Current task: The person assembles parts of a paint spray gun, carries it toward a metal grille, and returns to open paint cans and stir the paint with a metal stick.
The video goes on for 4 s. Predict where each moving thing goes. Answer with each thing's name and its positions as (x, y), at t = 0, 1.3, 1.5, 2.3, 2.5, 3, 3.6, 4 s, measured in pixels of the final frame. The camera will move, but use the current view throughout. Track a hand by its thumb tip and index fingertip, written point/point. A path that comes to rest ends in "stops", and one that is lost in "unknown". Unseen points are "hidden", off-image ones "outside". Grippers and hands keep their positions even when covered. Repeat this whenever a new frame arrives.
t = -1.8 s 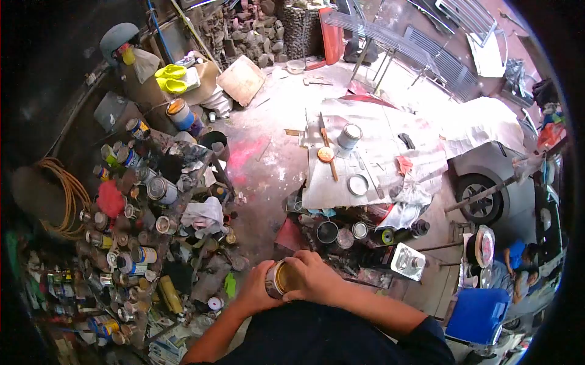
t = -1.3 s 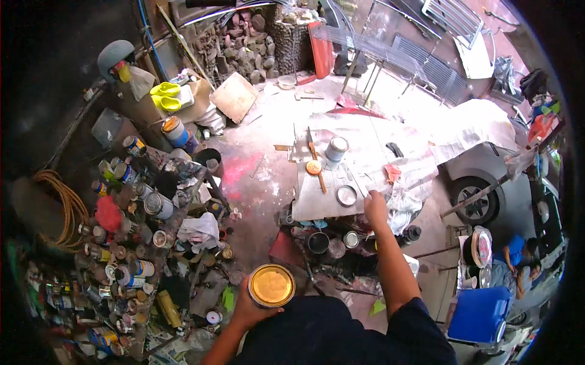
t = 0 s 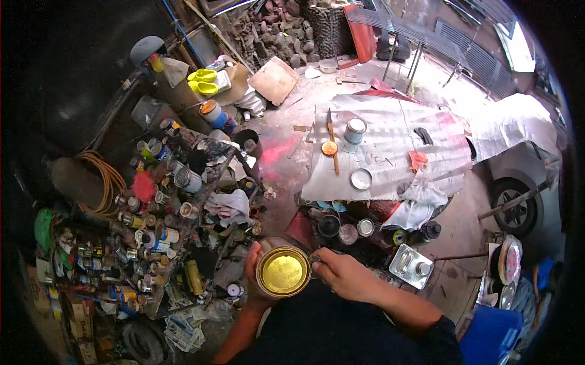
yellow paint can: (282, 270) (290, 272) (290, 273) (309, 252) (299, 242) (284, 237) (315, 224) (319, 222)
gold paint can lid with grey underside: (283, 271) (290, 266) (291, 265) (348, 190) (381, 155) (399, 155) stops
flat metal stirring stick: (315, 260) (348, 255) (349, 257) (378, 210) (396, 196) (405, 187) (432, 231) (430, 230)
left hand: (296, 281)/(258, 251) (292, 302)/(293, 261) (290, 304)/(295, 259) (312, 269)/(293, 232) (303, 253)/(279, 229) (288, 252)/(268, 227) (310, 240)/(307, 212) (313, 239)/(313, 212)
right hand: (317, 266)/(315, 261) (328, 286)/(318, 280) (328, 288)/(319, 279) (370, 180)/(367, 184) (399, 157)/(401, 163) (414, 150)/(414, 155) (451, 225)/(441, 218) (430, 230)/(426, 226)

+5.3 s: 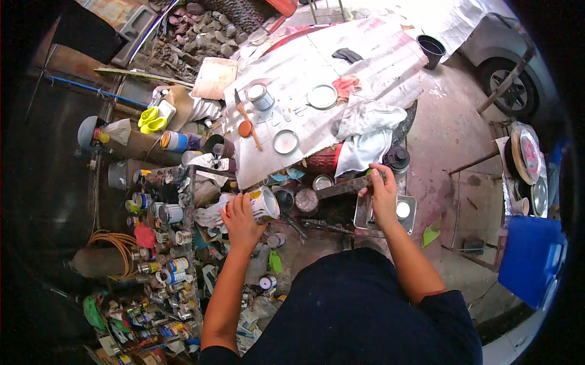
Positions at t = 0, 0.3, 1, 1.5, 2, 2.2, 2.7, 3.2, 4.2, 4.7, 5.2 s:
yellow paint can: (260, 204) (259, 205) (257, 204) (257, 204) (257, 204) (257, 204) (257, 203) (256, 203) (256, 204) (258, 211) (264, 222)

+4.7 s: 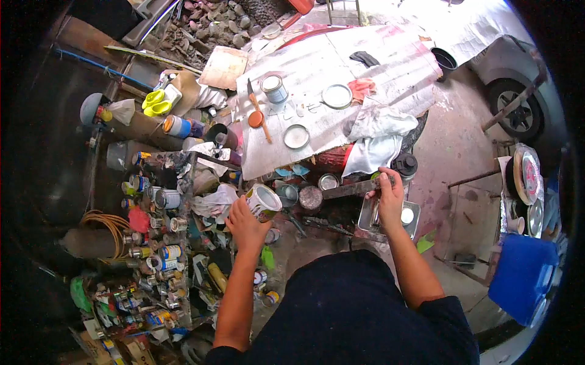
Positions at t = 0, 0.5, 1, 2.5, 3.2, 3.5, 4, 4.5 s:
yellow paint can: (261, 203) (266, 215) (273, 220) (295, 97) stops
flat metal stirring stick: (355, 189) (351, 189) (350, 188) (356, 186) (350, 191) (349, 193) (300, 270) (285, 318)
paint spray gun with metal cup: (287, 196) (287, 196) (287, 196) (287, 196) (290, 196) (251, 241) (258, 307) (244, 334)
left hand: (268, 221)/(243, 197) (278, 222)/(251, 209) (263, 224)/(268, 215) (264, 195)/(241, 191) (277, 209)/(273, 202) (247, 253)/(240, 245) (257, 326)/(249, 314) (249, 353)/(239, 343)
right hand: (383, 174)/(379, 169) (382, 174)/(379, 169) (381, 173)/(377, 169) (383, 173)/(380, 170) (377, 173)/(374, 171) (372, 173)/(369, 170) (309, 257)/(308, 248) (290, 312)/(288, 303)

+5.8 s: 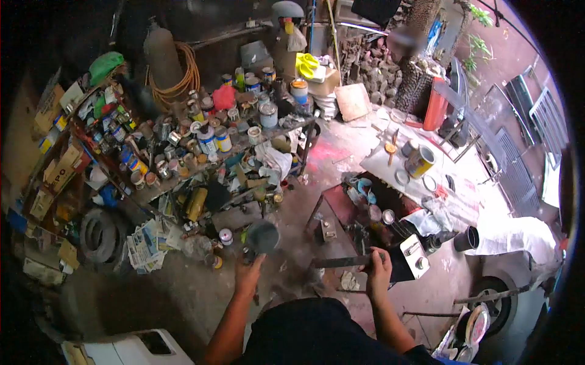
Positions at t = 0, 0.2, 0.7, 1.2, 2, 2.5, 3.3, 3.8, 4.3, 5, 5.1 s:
flat metal stirring stick: (344, 262) (352, 261) (345, 256) (344, 254) (339, 254) (335, 255) (342, 257) (344, 254) (341, 256) (359, 253) (371, 251)
paint spray gun with metal cup: (261, 238) (263, 246) (263, 243) (266, 235) (254, 221) (232, 184) (271, 237) (271, 253) (269, 241) (273, 203) (283, 195)
left hand: (264, 257)/(251, 247) (266, 257)/(252, 245) (257, 259)/(241, 246) (259, 254)/(242, 242) (248, 247)/(230, 230) (210, 197)/(177, 168) (261, 259)/(246, 244) (265, 276)/(253, 263) (263, 268)/(250, 253) (259, 220)/(234, 194) (271, 218)/(250, 196)
right hand: (376, 252)/(371, 250) (383, 250)/(378, 248) (380, 243)/(374, 240) (378, 240)/(373, 236) (372, 243)/(367, 240) (363, 242)/(356, 239) (377, 245)/(372, 242) (378, 245)/(373, 241) (376, 248)/(370, 245) (395, 246)/(388, 242) (405, 247)/(401, 243)

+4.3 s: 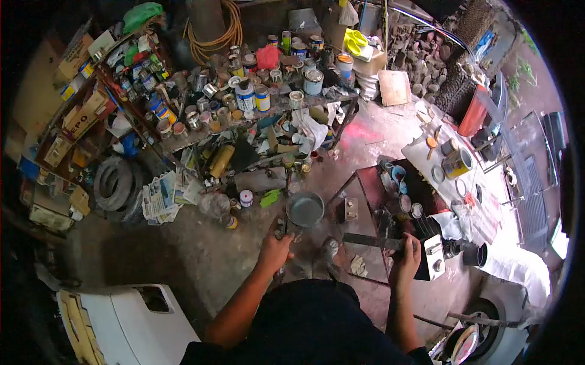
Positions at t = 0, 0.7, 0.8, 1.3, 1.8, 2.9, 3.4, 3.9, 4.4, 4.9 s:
flat metal stirring stick: (375, 241) (383, 240) (390, 242) (423, 254) (421, 271) hidden hidden hidden (326, 156) (338, 171)
paint spray gun with metal cup: (303, 211) (331, 170) (338, 164) (395, 182) (399, 187) stops
small grimy cup: (250, 115) (250, 115) (250, 115) (250, 115) (250, 115) (250, 115) (247, 114) (243, 91) (244, 97) (249, 112)
left hand: (291, 238)/(279, 220) (305, 187)/(282, 153) (316, 187)/(296, 158) (378, 187)/(373, 177) (387, 188)/(383, 181) (293, 191)/(287, 200) (245, 99)/(239, 98) (249, 79)/(236, 73) (247, 88)/(236, 77) (235, 51)/(220, 45)
right hand: (411, 240)/(405, 236) (428, 242)/(423, 237) (436, 246)/(433, 240) (453, 259)/(452, 258) (439, 270)/(441, 269) (370, 206)/(370, 210) (342, 176)/(343, 183) (339, 138)/(343, 138) (327, 117)/(330, 115) (343, 143)/(345, 141)

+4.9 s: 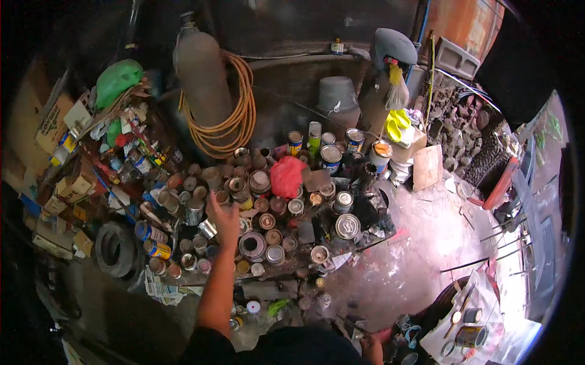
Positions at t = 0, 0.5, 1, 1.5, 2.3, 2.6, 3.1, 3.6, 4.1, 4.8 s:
flat metal stirring stick: (352, 327) hidden hidden hidden outside outside outside outside outside outside
shiny ribbed tin can: (242, 156) (238, 152) (233, 148) (328, 205) (396, 352) (383, 360) outside outside outside outside

